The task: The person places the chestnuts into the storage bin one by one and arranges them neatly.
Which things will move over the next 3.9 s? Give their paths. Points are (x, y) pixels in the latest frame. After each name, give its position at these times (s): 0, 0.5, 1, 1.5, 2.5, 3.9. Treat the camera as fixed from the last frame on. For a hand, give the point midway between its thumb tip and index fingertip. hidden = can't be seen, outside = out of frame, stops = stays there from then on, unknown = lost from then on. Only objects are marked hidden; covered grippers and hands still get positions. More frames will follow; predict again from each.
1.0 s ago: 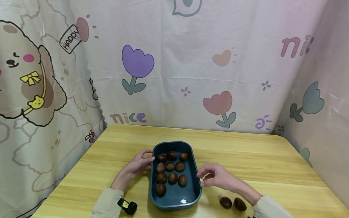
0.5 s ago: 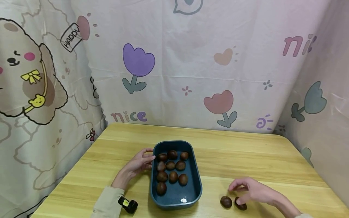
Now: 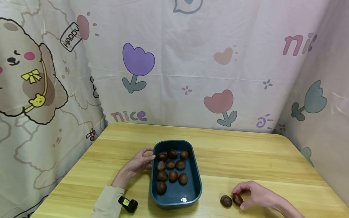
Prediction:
brown chestnut: (238, 200) (233, 187) (220, 179) (208, 174) (176, 180) (170, 182)
right hand: (236, 204) (229, 191) (217, 181) (203, 176) (169, 183) (171, 175)

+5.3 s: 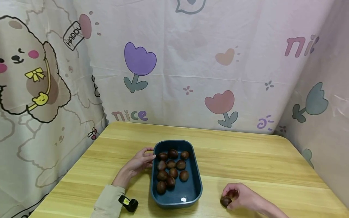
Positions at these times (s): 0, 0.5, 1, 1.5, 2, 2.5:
brown chestnut: (226, 201) (226, 201) (222, 193) (212, 182) (204, 172) (185, 176)
right hand: (223, 205) (222, 207) (218, 197) (208, 186) (200, 176) (180, 179)

